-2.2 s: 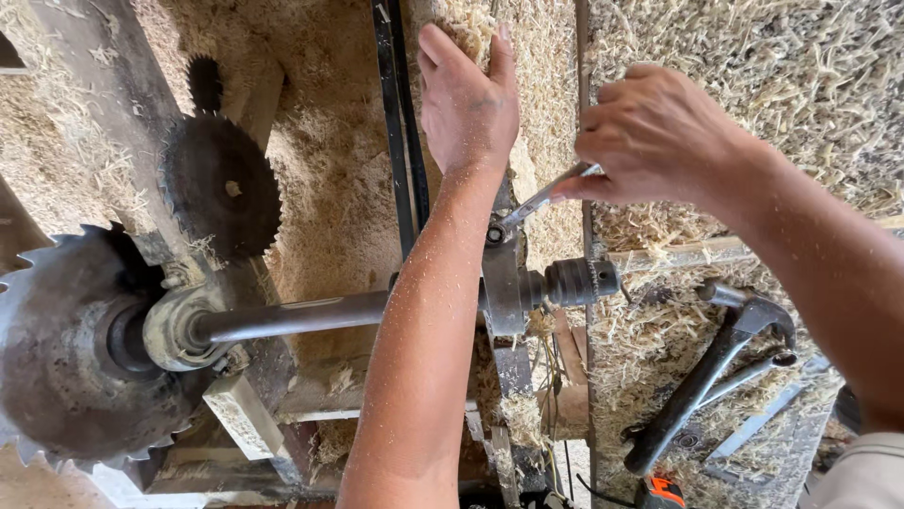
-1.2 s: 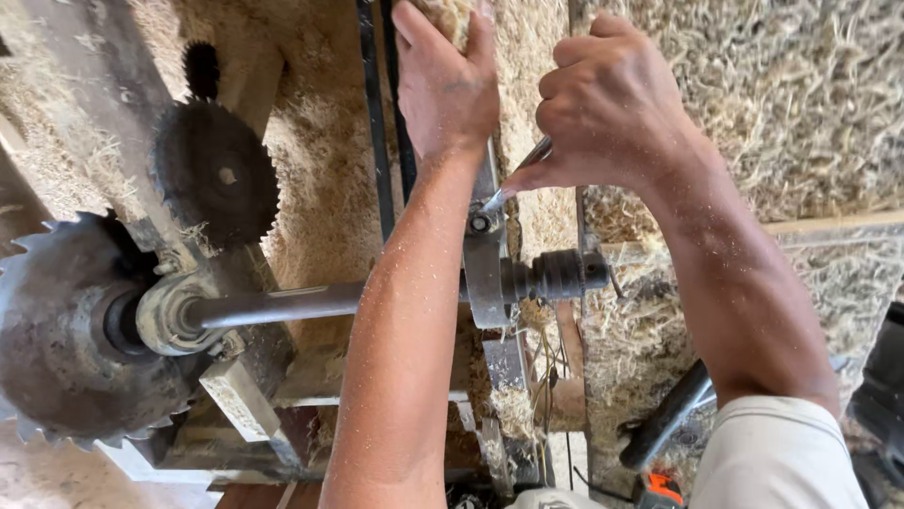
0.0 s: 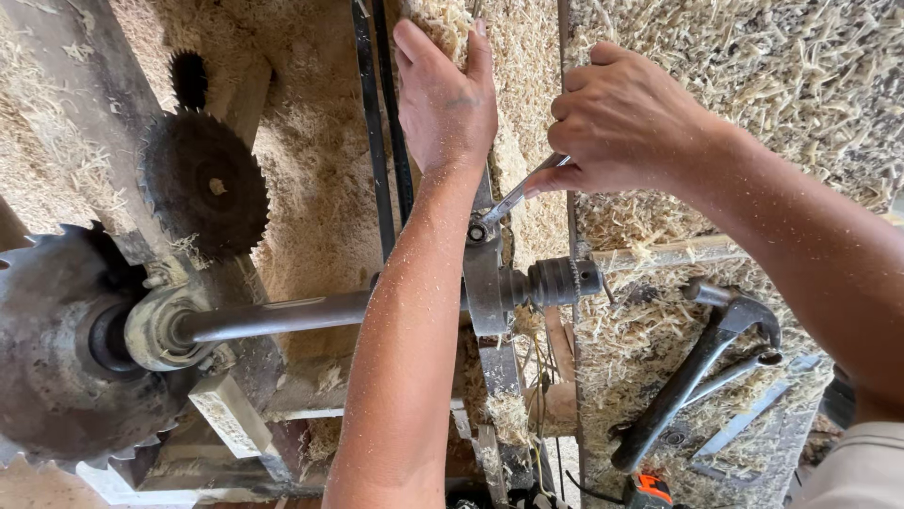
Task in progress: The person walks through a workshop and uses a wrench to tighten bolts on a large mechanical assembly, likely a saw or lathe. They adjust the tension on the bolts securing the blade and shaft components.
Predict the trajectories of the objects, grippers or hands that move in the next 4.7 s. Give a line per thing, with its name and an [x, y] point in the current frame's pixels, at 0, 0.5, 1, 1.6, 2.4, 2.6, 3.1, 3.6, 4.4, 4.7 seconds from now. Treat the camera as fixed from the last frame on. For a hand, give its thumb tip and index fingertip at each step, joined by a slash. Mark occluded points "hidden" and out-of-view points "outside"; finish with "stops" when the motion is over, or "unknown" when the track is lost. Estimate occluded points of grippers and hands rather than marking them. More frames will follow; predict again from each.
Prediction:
silver metal wrench: [523, 191] [513, 180] [532, 199] [535, 198] [545, 210] [529, 197] [529, 198] [522, 185] [538, 206] [539, 221]
right hand: [535, 200]/[611, 154] [519, 189]/[606, 125] [541, 208]/[625, 170] [529, 217]/[614, 182] [567, 221]/[644, 196] [553, 206]/[627, 167] [552, 210]/[632, 174] [538, 196]/[625, 148] [546, 219]/[629, 199] [547, 222]/[615, 231]

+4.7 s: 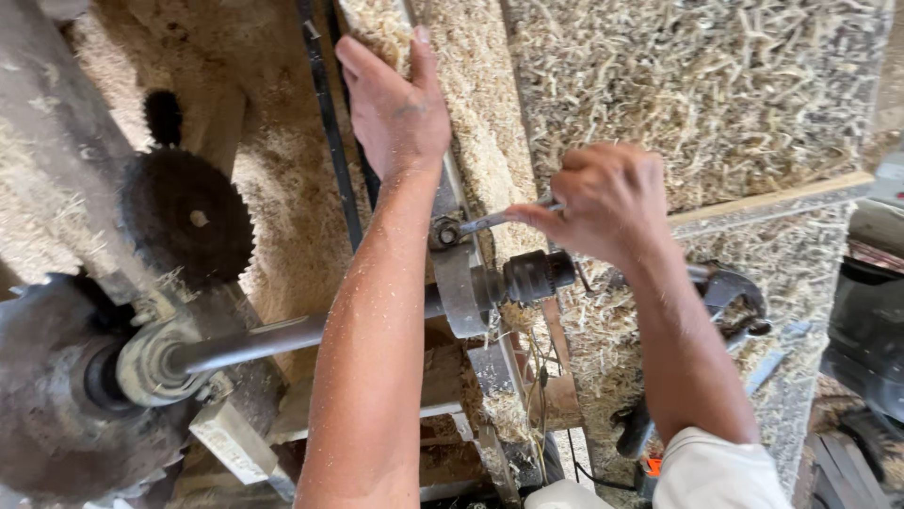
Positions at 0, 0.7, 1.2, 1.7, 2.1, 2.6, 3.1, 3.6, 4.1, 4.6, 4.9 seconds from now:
silver metal wrench: [506, 216] [506, 211] [483, 197] [472, 189] [495, 207] [496, 204] [512, 235] [507, 207] [502, 201] [510, 235] [510, 229]
right hand: [513, 217]/[582, 218] [522, 216]/[601, 193] [503, 202]/[581, 149] [492, 189]/[568, 130] [519, 217]/[597, 176] [505, 209]/[587, 187] [528, 240]/[573, 251] [527, 213]/[599, 186] [518, 212]/[589, 183] [516, 237]/[569, 241] [519, 232]/[582, 229]

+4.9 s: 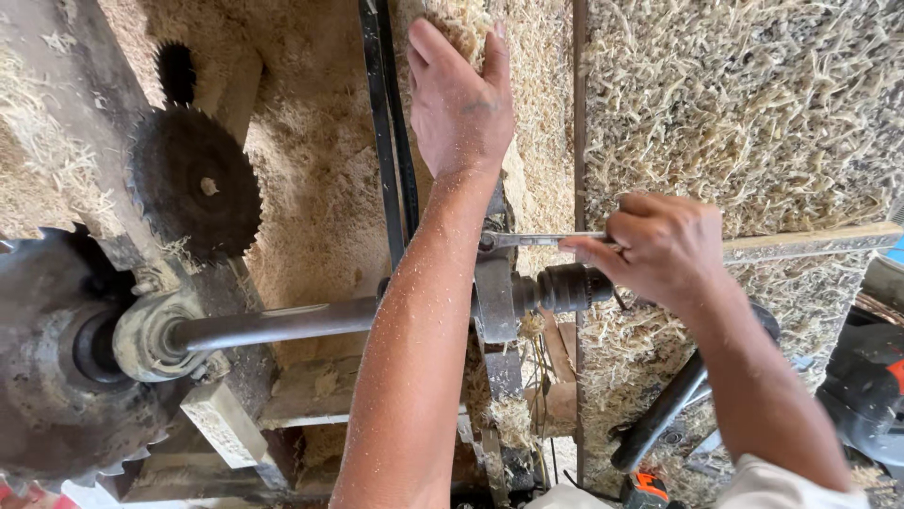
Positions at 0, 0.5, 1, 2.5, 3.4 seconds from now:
silver metal wrench: [554, 240] [540, 204] [541, 206] [694, 482] outside
left hand: [494, 33]/[436, 27] [497, 34]/[436, 24] [498, 28]/[439, 24] [525, 49]/[431, 8] outside
right hand: [566, 245]/[627, 249] [568, 213]/[641, 176] [570, 220]/[645, 191] [710, 502]/outside outside

